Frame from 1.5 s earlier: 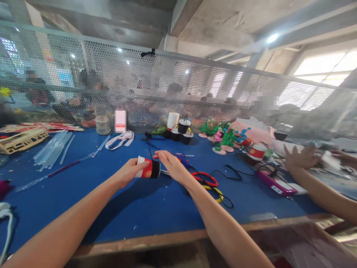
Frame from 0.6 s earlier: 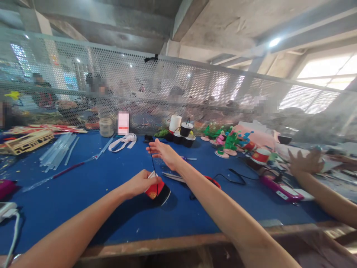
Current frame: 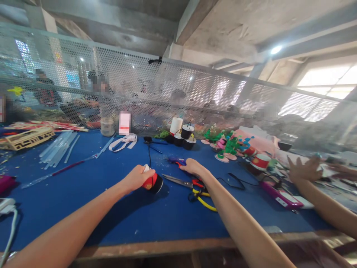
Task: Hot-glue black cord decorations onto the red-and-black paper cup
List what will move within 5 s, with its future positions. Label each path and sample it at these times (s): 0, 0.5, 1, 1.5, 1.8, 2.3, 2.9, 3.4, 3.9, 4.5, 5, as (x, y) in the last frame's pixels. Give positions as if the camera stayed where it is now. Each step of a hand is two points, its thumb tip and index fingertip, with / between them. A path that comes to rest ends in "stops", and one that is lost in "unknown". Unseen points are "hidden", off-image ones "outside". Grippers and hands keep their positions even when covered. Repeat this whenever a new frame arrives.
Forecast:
red-and-black paper cup: (152, 181) (150, 178) (148, 174) (147, 174) (146, 174) (146, 174) (147, 174) (148, 174) stops
blue hot glue gun: (180, 162) (182, 149) (176, 165) (172, 171) (172, 172) (172, 172) (172, 173) (174, 170) (174, 170) (176, 168) (178, 166)
left hand: (157, 170)/(150, 180) (154, 168)/(147, 178) (151, 165)/(148, 173) (151, 164)/(147, 171) (151, 164)/(148, 172) (151, 164)/(146, 171) (151, 164)/(146, 172) (152, 165)/(146, 173) (152, 165)/(146, 173) (152, 166)/(148, 175) (154, 167)/(149, 177)
right hand: (181, 167)/(187, 166) (181, 157)/(182, 158) (173, 175)/(176, 179) (173, 179)/(177, 184) (173, 180)/(177, 186) (173, 180)/(178, 185) (173, 179)/(179, 186) (173, 178)/(181, 185) (173, 178)/(183, 188) (173, 176)/(180, 184) (174, 174)/(182, 183)

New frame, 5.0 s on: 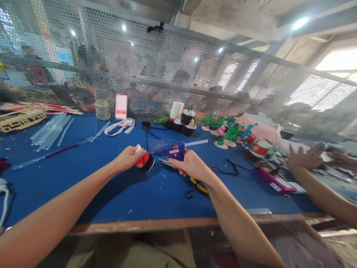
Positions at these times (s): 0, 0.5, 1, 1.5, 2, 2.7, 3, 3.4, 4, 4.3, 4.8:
blue hot glue gun: (172, 150) (172, 151) (171, 154) (166, 160) (171, 151) (178, 140) (179, 144) (181, 145) (188, 151) stops
black decorative cord: (147, 138) (147, 138) (147, 138) (147, 138) (147, 138) (147, 138) (147, 138) (147, 138) (152, 142) (155, 139) (155, 139)
right hand: (169, 159)/(176, 167) (169, 160)/(177, 169) (168, 163)/(175, 169) (167, 168)/(171, 173) (169, 159)/(174, 167) (175, 145)/(178, 148) (178, 144)/(183, 151) (155, 146)/(157, 150) (155, 148)/(157, 148) (158, 144)/(156, 142) (158, 144)/(156, 141)

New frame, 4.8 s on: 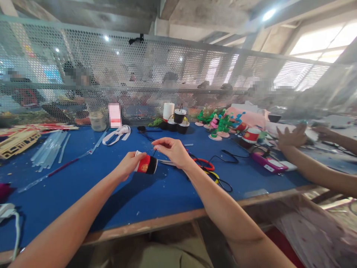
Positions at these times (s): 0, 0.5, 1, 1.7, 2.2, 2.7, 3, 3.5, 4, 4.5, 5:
blue hot glue gun: (181, 148) (181, 148) (181, 148) (181, 148) (181, 148) (181, 148) (181, 148) (175, 147) (175, 140) (166, 158) (165, 162)
black decorative cord: (152, 143) (152, 143) (150, 144) (148, 143) (143, 139) (144, 142) stops
left hand: (149, 153)/(145, 160) (151, 154)/(146, 162) (153, 156)/(147, 163) (152, 159)/(145, 166) (148, 155)/(147, 159) (152, 154)/(148, 164) (154, 158)/(147, 165) (149, 157)/(143, 165) (148, 156)/(144, 163) stops
right hand: (156, 147)/(153, 144) (155, 146)/(153, 145) (154, 149)/(151, 147) (154, 148)/(149, 144) (154, 151)/(149, 155) (149, 160)/(144, 156) (155, 146)/(146, 154) (179, 153)/(180, 152) (171, 147)/(172, 150) (166, 165)/(169, 169) (166, 167)/(167, 168)

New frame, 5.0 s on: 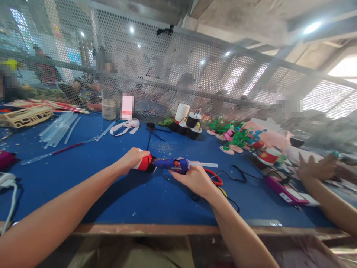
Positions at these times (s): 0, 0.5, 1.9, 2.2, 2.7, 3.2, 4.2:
blue hot glue gun: (173, 165) (173, 167) (177, 159) (177, 158) (178, 157) (176, 163) (176, 145)
right hand: (172, 170)/(172, 171) (172, 171)/(173, 174) (175, 165)/(177, 171) (175, 164)/(178, 171) (174, 164)/(181, 172) (174, 171)/(179, 177) (175, 146)/(182, 152)

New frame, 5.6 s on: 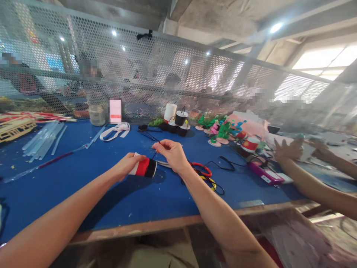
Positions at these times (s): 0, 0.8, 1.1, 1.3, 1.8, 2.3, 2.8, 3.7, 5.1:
red-and-black paper cup: (143, 167) (150, 167) (150, 166) (150, 166) (144, 159) (136, 151) (141, 154) (146, 163) (142, 165)
blue hot glue gun: hidden hidden hidden hidden (176, 151) (176, 151) (176, 151) (176, 151) (173, 143)
black decorative cord: (155, 141) (154, 143) (153, 144) (152, 145) (148, 140) (146, 136) (147, 139) (142, 143) (142, 141)
left hand: (147, 156)/(146, 162) (152, 160)/(145, 168) (152, 160)/(144, 169) (152, 163)/(143, 169) (143, 150)/(142, 157) (136, 144)/(135, 151) (143, 144)/(145, 152) (149, 157)/(143, 167) (146, 157)/(138, 165)
right hand: (154, 144)/(154, 149) (152, 146)/(154, 152) (151, 148)/(154, 154) (150, 149)/(154, 155) (153, 142)/(149, 157) (149, 154)/(151, 156) (149, 152)/(154, 154) (156, 142)/(146, 149) (168, 150)/(167, 151)

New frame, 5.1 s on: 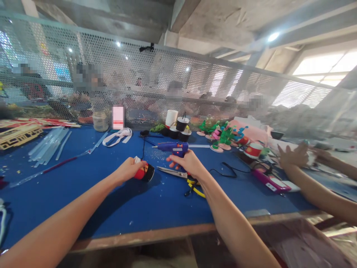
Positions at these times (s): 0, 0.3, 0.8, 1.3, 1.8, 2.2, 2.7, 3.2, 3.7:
blue hot glue gun: (175, 149) (170, 159) (167, 165) (166, 170) (165, 171) (166, 168) (168, 166) (170, 164) (170, 161)
right hand: (169, 156)/(169, 156) (166, 167)/(168, 171) (166, 172)/(168, 176) (166, 174)/(169, 176) stops

